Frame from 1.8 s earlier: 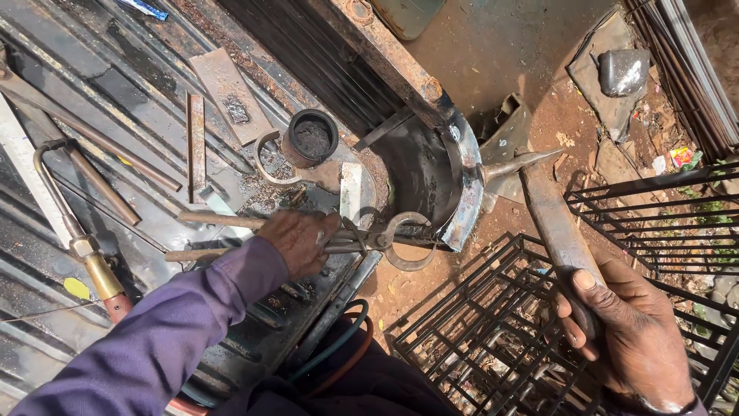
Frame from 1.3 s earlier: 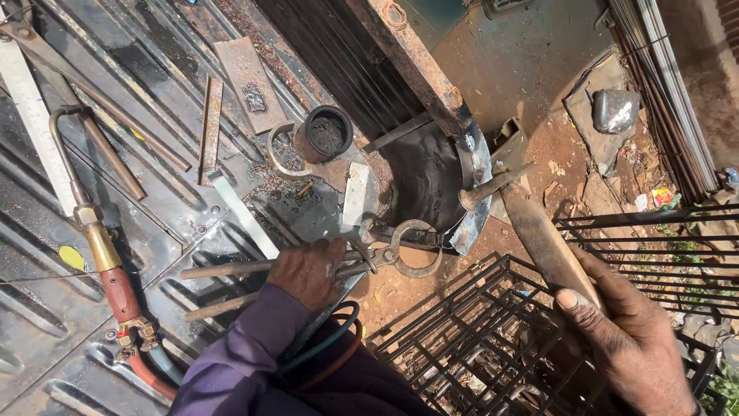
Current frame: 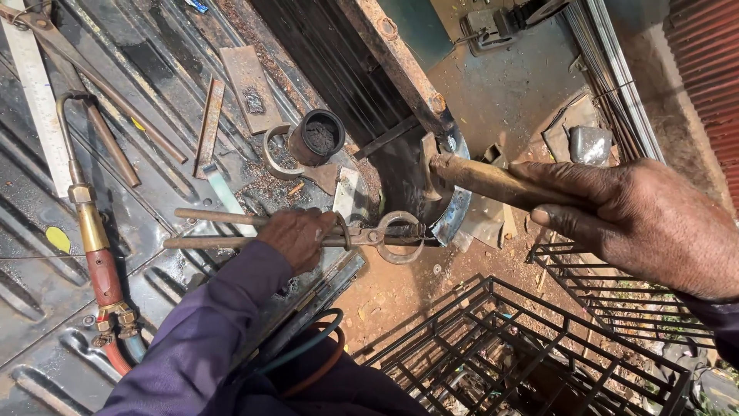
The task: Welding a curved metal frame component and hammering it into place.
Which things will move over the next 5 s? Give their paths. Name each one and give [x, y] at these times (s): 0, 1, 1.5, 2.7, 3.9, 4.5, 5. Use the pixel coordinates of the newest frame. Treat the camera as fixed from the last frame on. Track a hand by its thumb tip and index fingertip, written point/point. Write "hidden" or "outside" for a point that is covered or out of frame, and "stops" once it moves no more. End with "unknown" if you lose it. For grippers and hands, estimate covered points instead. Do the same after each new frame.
wooden-handled hammer: [491, 184] [502, 158] [539, 256] [572, 251] [543, 183] [459, 143] [440, 160]
long round-jawed metal tongs: [314, 236] [313, 201] [302, 186] [331, 176] [307, 197] [295, 211] [297, 197]
left hand: [314, 239]/[323, 224] [318, 201]/[322, 196] [293, 201]/[329, 177] [340, 182]/[355, 171] [310, 209]/[327, 191] [301, 220]/[308, 199] [310, 208]/[322, 179]
right hand: [538, 233]/[520, 179] [554, 219]/[538, 174] [577, 312]/[572, 272] [614, 309]/[610, 266] [604, 237]/[589, 201] [493, 151]/[489, 132] [470, 166]/[465, 145]

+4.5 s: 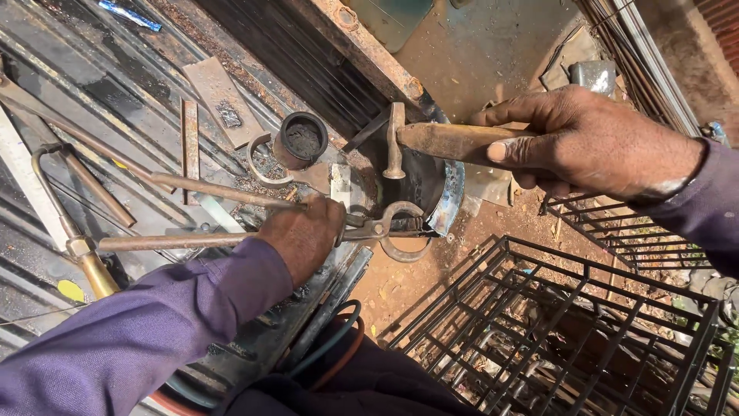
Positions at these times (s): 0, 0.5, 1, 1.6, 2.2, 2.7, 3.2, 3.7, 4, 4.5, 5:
wooden-handled hammer: [457, 142] [441, 159] [435, 170] [441, 96] [442, 94] [435, 115] [439, 144] [442, 167] [427, 135] [519, 8] [424, 173]
long round-jawed metal tongs: [309, 223] [309, 209] [308, 204] [309, 205] [314, 206] stops
left hand: [317, 230]/[320, 210] [324, 217]/[330, 188] [320, 219]/[335, 185] [323, 218]/[335, 187] [328, 218]/[339, 192] [323, 208]/[336, 177] [332, 216]/[341, 184] [331, 211]/[340, 180] [327, 213]/[340, 178] [329, 213]/[341, 179] [322, 214]/[338, 185]
right hand: [491, 148]/[486, 126] [471, 164]/[464, 140] [454, 158]/[446, 138] [493, 104]/[484, 77] [472, 122]/[466, 87] [471, 138]/[461, 97] [503, 100]/[492, 59] [464, 173]/[458, 152] [450, 152]/[446, 119] [499, 104]/[486, 65] [456, 192]/[440, 162]

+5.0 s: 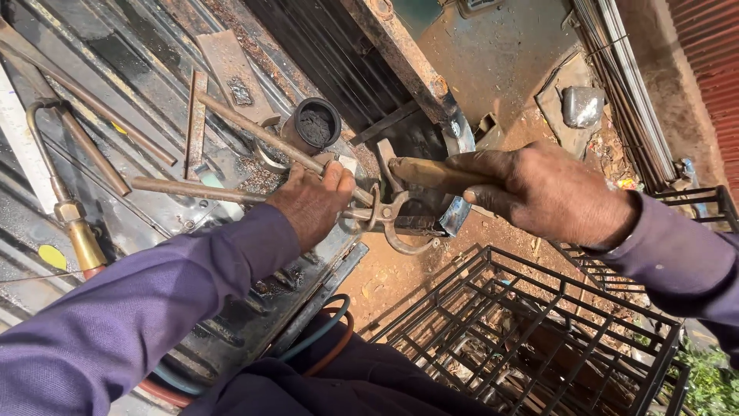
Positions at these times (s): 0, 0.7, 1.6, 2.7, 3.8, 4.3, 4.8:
wooden-handled hammer: [439, 174] [433, 134] [474, 171] [570, 215] outside outside [249, 343]
long round-jawed metal tongs: [321, 191] [320, 203] [324, 207] [279, 179] [218, 95] stops
brass gas welding torch: [68, 211] [68, 211] [68, 211] [68, 211] [48, 199] [249, 213] [335, 171]
left hand: [323, 204]/[343, 176] [322, 227]/[338, 201] [331, 212]/[336, 200] [285, 207]/[313, 169] [125, 289]/[74, 289] [274, 319]/[255, 294] [275, 311]/[274, 301]
right hand: [469, 198]/[455, 165] [489, 188]/[461, 134] [531, 190]/[498, 138] [577, 286]/[588, 232] [191, 287]/[186, 260] [226, 219]/[235, 225] [317, 185]/[337, 189]

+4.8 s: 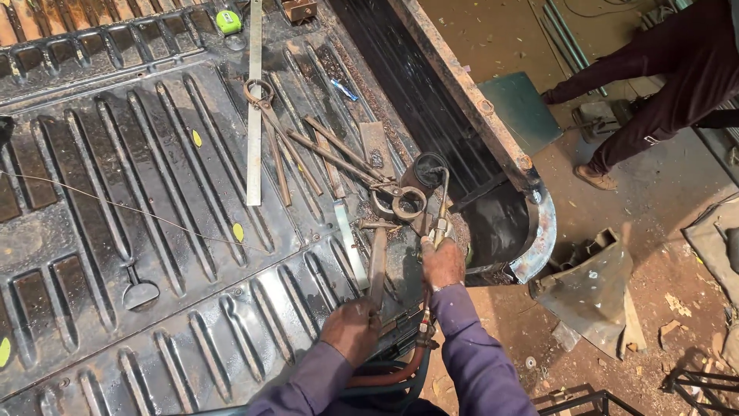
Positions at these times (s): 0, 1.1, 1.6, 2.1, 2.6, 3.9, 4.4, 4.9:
wooden-handled hammer: [378, 268] [388, 258] [408, 280] [551, 291] [582, 287] [557, 281] stops
brass gas welding torch: [440, 226] [455, 234] [516, 253] outside outside outside stops
left hand: [376, 316]/[376, 312] [373, 280]/[352, 290] [366, 289]/[375, 301] [487, 291]/[483, 304] [495, 287]/[484, 299] [489, 284]/[475, 294] stops
right hand: [424, 240]/[438, 249] [428, 257]/[446, 257] [480, 283]/[495, 278] outside outside outside outside outside

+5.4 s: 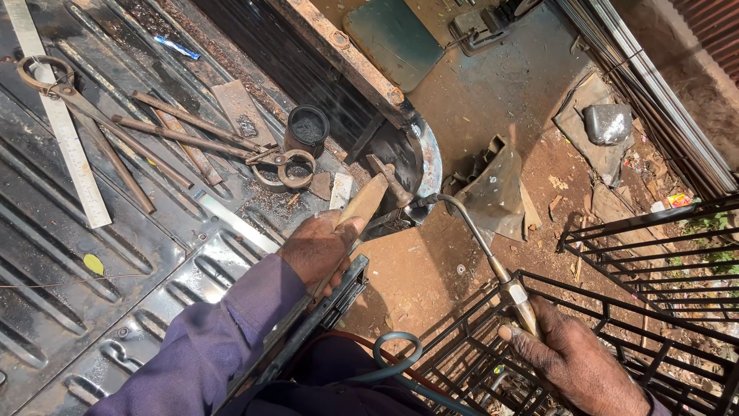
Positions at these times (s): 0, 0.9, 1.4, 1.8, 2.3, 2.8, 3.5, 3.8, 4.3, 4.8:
wooden-handled hammer: [361, 207] [363, 206] [363, 207] [364, 206] [354, 208] [357, 215] [366, 226] [361, 226] [365, 221] [369, 228]
brass gas welding torch: [514, 292] [516, 293] [515, 292] [525, 291] [563, 301] [540, 313] [508, 321] [507, 320] [501, 317] [498, 318]
left hand: [357, 222]/[356, 229] [357, 222]/[354, 228] [357, 222]/[356, 228] [359, 223]/[358, 227] [348, 219]/[354, 241] [359, 229]/[357, 244] [361, 261]/[350, 245] [354, 250]/[342, 251] [357, 248]/[334, 247] [362, 262]/[338, 258]
right hand: [503, 331]/[515, 302] [504, 332]/[516, 302] [503, 331]/[515, 306] [512, 326]/[525, 307] [542, 337]/[549, 325] [522, 347]/[529, 332] [496, 356]/[507, 334] [494, 356]/[504, 330] [490, 354]/[503, 331] [488, 351]/[500, 331]

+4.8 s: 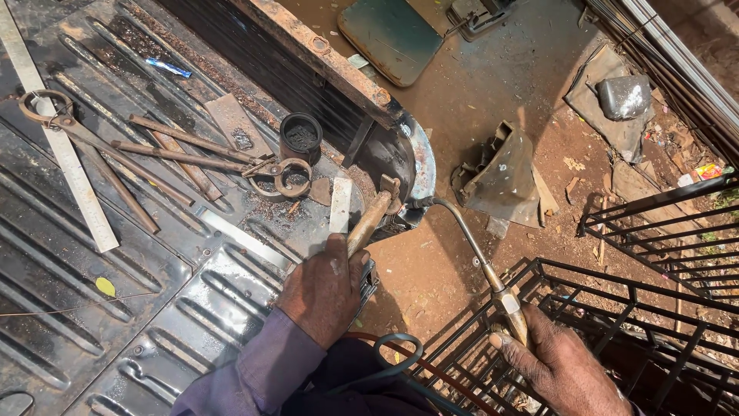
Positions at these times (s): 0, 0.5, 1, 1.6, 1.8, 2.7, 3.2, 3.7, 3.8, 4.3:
wooden-handled hammer: [367, 223] [373, 226] [372, 226] [372, 224] [365, 226] [362, 223] [366, 223] [360, 207] [370, 214] [370, 216]
brass gas welding torch: [506, 302] [504, 299] [503, 299] [546, 285] [562, 290] [561, 313] [554, 318] [544, 319] [543, 321] [540, 325]
left hand: [362, 256]/[340, 255] [368, 264]/[344, 259] [368, 267]/[344, 260] [366, 261]/[343, 259] [358, 254]/[341, 250] [355, 234]/[358, 248] [357, 232]/[362, 251] [362, 224]/[365, 242] [364, 225]/[369, 241] [365, 227]/[372, 245]
right hand: [497, 335]/[510, 315] [494, 334]/[508, 321] [493, 334]/[509, 322] [523, 321]/[536, 301] [538, 319]/[549, 311] [540, 339]/[557, 327] [540, 372]/[541, 333] [526, 347]/[536, 338] [524, 348]/[532, 341] [521, 353]/[529, 347]

